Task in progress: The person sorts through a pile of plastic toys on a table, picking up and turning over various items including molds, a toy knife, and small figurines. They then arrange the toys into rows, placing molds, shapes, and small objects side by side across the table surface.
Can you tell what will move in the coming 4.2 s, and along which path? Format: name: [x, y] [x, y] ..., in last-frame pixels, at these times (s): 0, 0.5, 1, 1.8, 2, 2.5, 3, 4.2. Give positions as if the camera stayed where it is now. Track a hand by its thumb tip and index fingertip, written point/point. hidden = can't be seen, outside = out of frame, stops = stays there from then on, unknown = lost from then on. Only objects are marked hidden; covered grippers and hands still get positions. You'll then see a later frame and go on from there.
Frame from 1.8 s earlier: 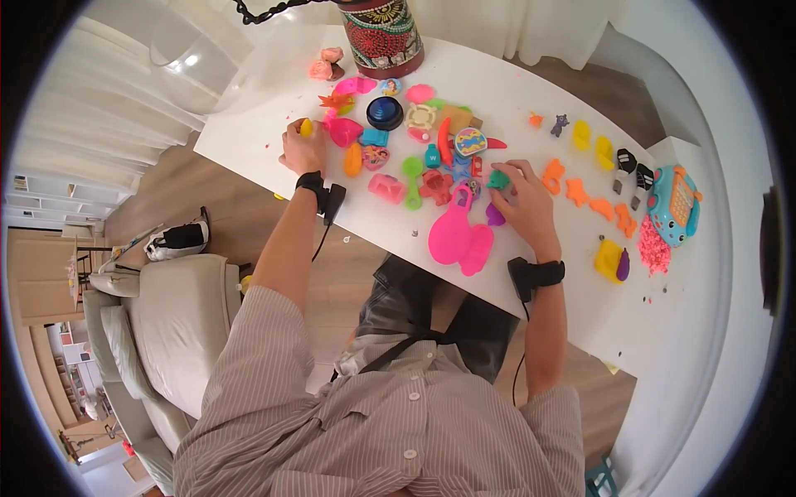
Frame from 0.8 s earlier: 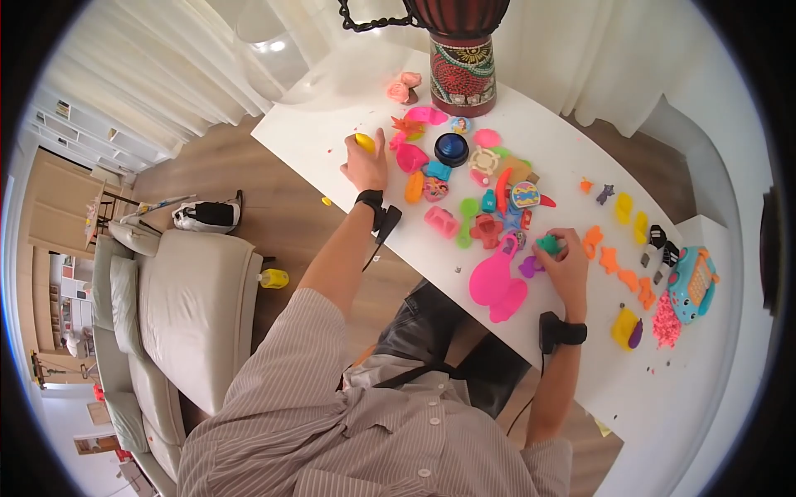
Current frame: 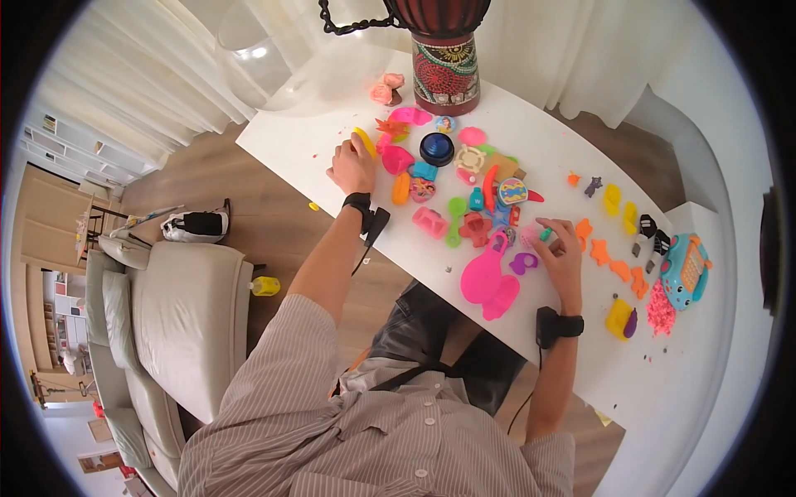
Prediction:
yellow toy corn: [364, 142] [373, 148] [378, 145] stops
small pink figurine: [384, 142] [384, 142] [390, 138] [358, 132] [361, 135] [371, 135] [378, 130] [378, 130]
deep pink curved plastic shell: [397, 159] [397, 159] [397, 159] [397, 159] [397, 159] [397, 159] [406, 162] [363, 128]
left hand: [358, 136]/[357, 144] [361, 137]/[353, 132] [393, 147]/[383, 135] [371, 136]/[360, 128] [369, 138]/[359, 126] [369, 143]/[363, 125] [402, 155]/[395, 146] [361, 126]/[365, 120]
right hand: [536, 240]/[542, 222] [541, 234]/[545, 217] [538, 237]/[545, 219] [539, 235]/[544, 220] [539, 236]/[544, 221] [535, 238]/[544, 220] [536, 239]/[544, 220] [568, 225]/[563, 215]

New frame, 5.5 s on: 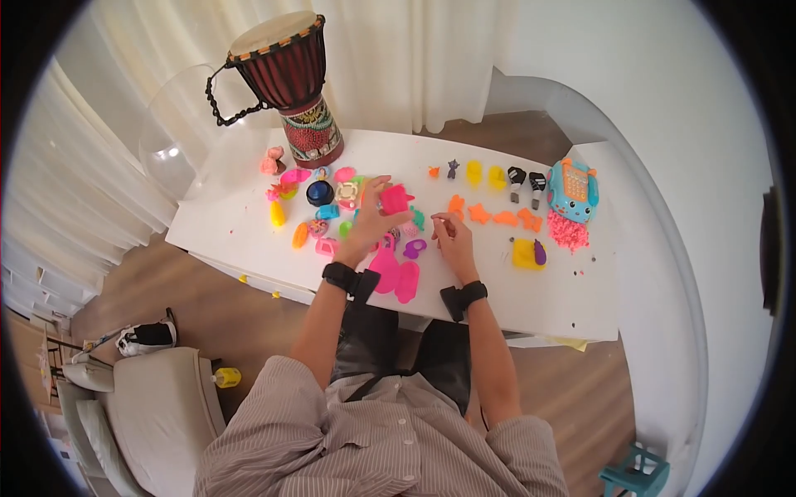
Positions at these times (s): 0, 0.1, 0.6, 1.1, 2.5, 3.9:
deep pink curved plastic shell: [394, 199] [373, 202] [305, 233] [283, 245] [282, 219] [231, 221]
pink toy slipper: [407, 282] [407, 282] [408, 282] [415, 269] stops
left hand: [412, 212]/[396, 184] [395, 216]/[379, 187] [328, 252]/[315, 220] [300, 257]/[284, 232] [298, 231]/[284, 204] [235, 207]/[232, 218]
right hand: [436, 222]/[433, 219] [432, 225]/[430, 220] [408, 272]/[407, 248] [411, 279]/[412, 251] [425, 249]/[425, 243] [307, 176]/[297, 163]

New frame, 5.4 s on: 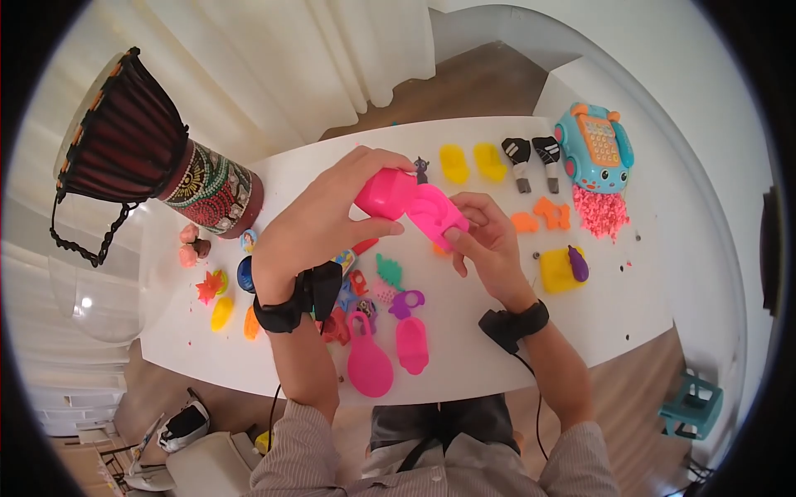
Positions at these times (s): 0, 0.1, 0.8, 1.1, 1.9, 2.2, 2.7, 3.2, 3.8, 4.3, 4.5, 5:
deep pink curved plastic shell: [386, 194] [388, 197] [412, 203] [426, 202] [393, 226] [390, 228] [391, 229] [370, 191] [368, 184] [384, 186] [381, 185] [372, 197]
pink toy slipper: [437, 216] [434, 217] [458, 245] [449, 245] [459, 237] [449, 224] [443, 222] [428, 219] [429, 217] [451, 199] [454, 196] [458, 182]
left hand: [392, 228]/[407, 169] [396, 232]/[410, 176] [419, 235]/[452, 189] [435, 239]/[460, 214] [426, 248]/[411, 233] [424, 255]/[406, 233] [422, 259]/[410, 236] [404, 206]/[399, 195] [394, 199]/[391, 184] [394, 196]/[395, 170] [394, 191]/[391, 167] [392, 186]/[392, 172]
right hand: [451, 232]/[449, 200] [448, 235]/[446, 209] [453, 251]/[433, 234] [440, 263]/[426, 255] [478, 235]/[464, 278] [480, 219]/[461, 261] [455, 228]/[440, 221] [448, 245]/[448, 239] [439, 235]/[433, 250] [459, 211]/[451, 229] [462, 210]/[456, 230] [464, 197]/[464, 203]

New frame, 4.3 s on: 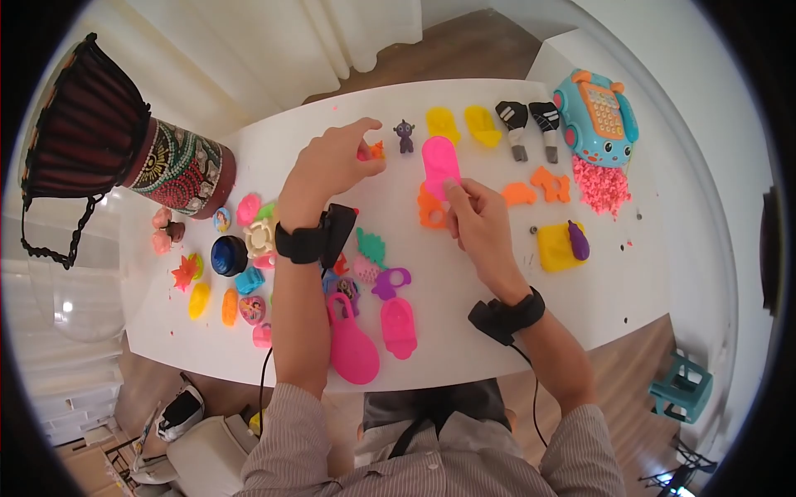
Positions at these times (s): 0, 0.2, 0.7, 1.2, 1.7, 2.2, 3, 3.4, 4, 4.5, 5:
deep pink curved plastic shell: [363, 153] [360, 152] [351, 165] [342, 178] [339, 175] [339, 177] [333, 177] [326, 181] stops
pink toy slipper: [440, 166] [442, 163] [444, 148] [385, 132] [393, 136] [391, 135] [380, 128] stops
dark purple cat figurine: [404, 137] [404, 137] [404, 137] [404, 137] [377, 138] [376, 138] [373, 147] [373, 147] [383, 157] [372, 155] [378, 166]
small orange figurine: [377, 150] [377, 150] [375, 152] [364, 148] hidden hidden hidden [349, 147] [348, 147] [355, 152] [358, 154]
left hand: [375, 164]/[376, 134] [375, 158]/[372, 132] [372, 152]/[373, 137] [363, 154]/[360, 141] [363, 148]/[357, 134] [362, 146]/[357, 131] [357, 147]/[355, 134] [349, 152]/[346, 139] [344, 155]/[349, 141] [346, 155]/[359, 146] [349, 162]/[362, 148]
right hand: [448, 180]/[440, 200] [452, 179]/[445, 202] [455, 164]/[455, 171] [401, 141]/[411, 152] [413, 142]/[419, 161] [405, 149]/[419, 141] [382, 164]/[372, 131] [378, 173]/[375, 164] [386, 171]/[371, 145] [389, 165]/[381, 141] [381, 175]/[374, 158]

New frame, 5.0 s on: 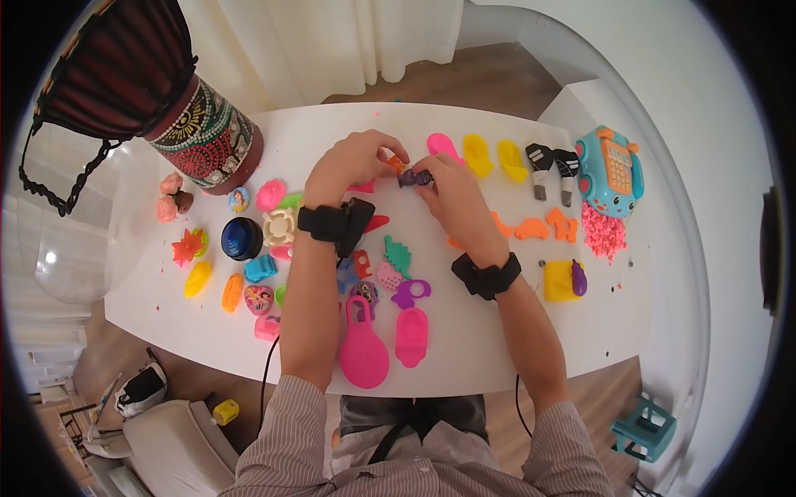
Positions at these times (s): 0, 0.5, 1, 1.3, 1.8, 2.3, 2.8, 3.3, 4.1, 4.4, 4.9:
deep pink curved plastic shell: [363, 186] [363, 185] [362, 186] [362, 186] [363, 186] [361, 169] [445, 145] [453, 150] [450, 161] [453, 142] [444, 155]
dark purple cat figurine: [415, 179] [423, 166] [425, 166] [419, 160] stops
left hand: [388, 170]/[401, 159] [384, 166]/[398, 155] [383, 164]/[400, 156] [381, 163]/[397, 153] [379, 160]/[394, 148] [386, 145]/[384, 128] [442, 134]/[451, 95] [438, 166]/[458, 105] [434, 126]/[464, 127] [431, 113]/[458, 109] [442, 134]/[462, 124]
right hand: [420, 189]/[417, 171] [433, 168]/[425, 155] [439, 176]/[426, 153] [436, 173]/[424, 145] [431, 178]/[420, 146] [451, 156]/[439, 126] [464, 157]/[463, 127] [478, 177]/[471, 124] [466, 170]/[457, 155] [459, 164]/[448, 185] [471, 140]/[456, 157]

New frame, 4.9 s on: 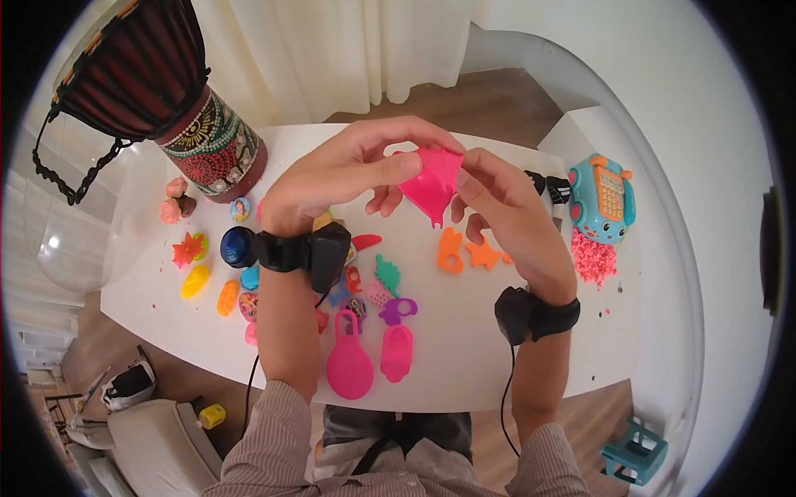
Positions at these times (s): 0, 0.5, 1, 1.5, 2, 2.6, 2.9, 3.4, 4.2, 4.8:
deep pink curved plastic shell: [430, 181] [461, 195] [411, 207] [418, 249] [415, 231] [523, 287] [519, 306] [520, 311] [508, 311] [463, 214]
left hand: [427, 162]/[449, 152] [427, 224]/[469, 166] [405, 229]/[419, 196] [409, 244]/[419, 225] [412, 221]/[412, 218] [521, 291]/[513, 280] [523, 307]/[512, 301] [520, 314]/[519, 302] [499, 307]/[503, 297] [444, 201]/[451, 194]
right hand: [457, 168]/[443, 183] [462, 185]/[448, 171] [504, 165]/[498, 161] [484, 183]/[479, 177] [462, 200]/[459, 189] [395, 383]/[398, 374] [409, 358]/[421, 342] [427, 365]/[443, 350] [398, 354]/[401, 335] [475, 203]/[471, 172]

